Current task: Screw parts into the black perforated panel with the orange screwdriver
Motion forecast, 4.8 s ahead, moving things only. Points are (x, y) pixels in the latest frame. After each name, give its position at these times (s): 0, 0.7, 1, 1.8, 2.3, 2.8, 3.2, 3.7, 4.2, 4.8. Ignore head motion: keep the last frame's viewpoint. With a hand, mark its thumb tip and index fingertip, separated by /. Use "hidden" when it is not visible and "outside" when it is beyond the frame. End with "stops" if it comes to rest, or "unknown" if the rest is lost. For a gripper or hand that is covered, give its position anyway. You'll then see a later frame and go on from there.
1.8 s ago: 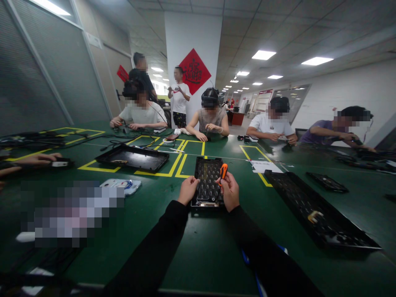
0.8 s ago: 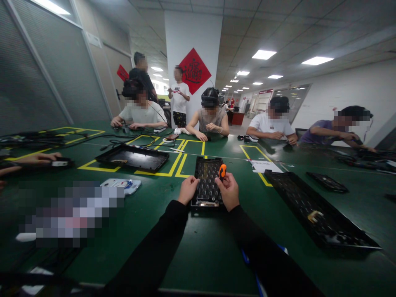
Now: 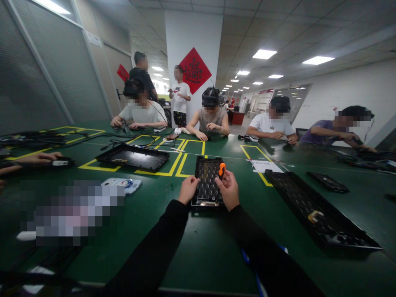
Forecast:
orange screwdriver: (222, 172) (220, 172) (221, 172) (223, 172) (222, 172) (220, 172) (223, 174) (219, 172) (220, 172) (232, 170)
right hand: (218, 179)/(223, 171) (220, 178)/(222, 170) (218, 179)/(221, 172) (220, 178)/(222, 171) (219, 179)/(222, 173) (218, 179)/(222, 173) (217, 180)/(220, 176) (218, 179)/(220, 172) (217, 180)/(219, 177) (229, 175)/(228, 172)

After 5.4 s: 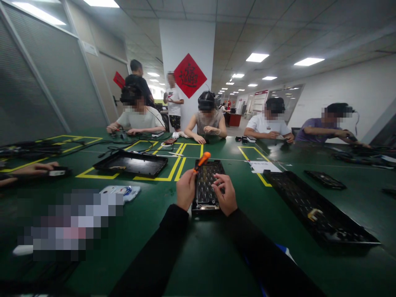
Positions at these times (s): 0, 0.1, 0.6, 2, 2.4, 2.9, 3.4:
orange screwdriver: (200, 163) (185, 159) (192, 180) stops
left hand: (194, 175)/(197, 174) (186, 173)/(187, 175) (191, 185)/(189, 190) stops
right hand: (215, 186)/(216, 177) (216, 186)/(214, 178) (217, 185)/(218, 190) (232, 182)/(229, 182) (232, 183)/(231, 184) (235, 187)/(234, 189) (238, 186)/(235, 187)

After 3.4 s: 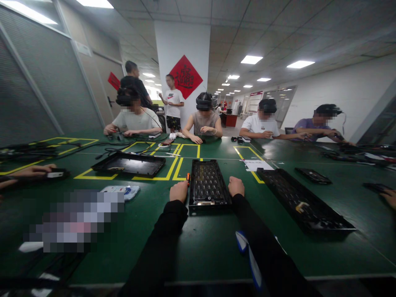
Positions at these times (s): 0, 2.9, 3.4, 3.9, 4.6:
black perforated panel: (208, 185) (211, 194) (206, 193) stops
left hand: (188, 185)/(187, 186) (192, 191)/(195, 180) (188, 189)/(190, 179) (187, 187)/(189, 181) (187, 187)/(189, 182)
right hand: (233, 183)/(230, 184) (312, 187)/(311, 189) unknown

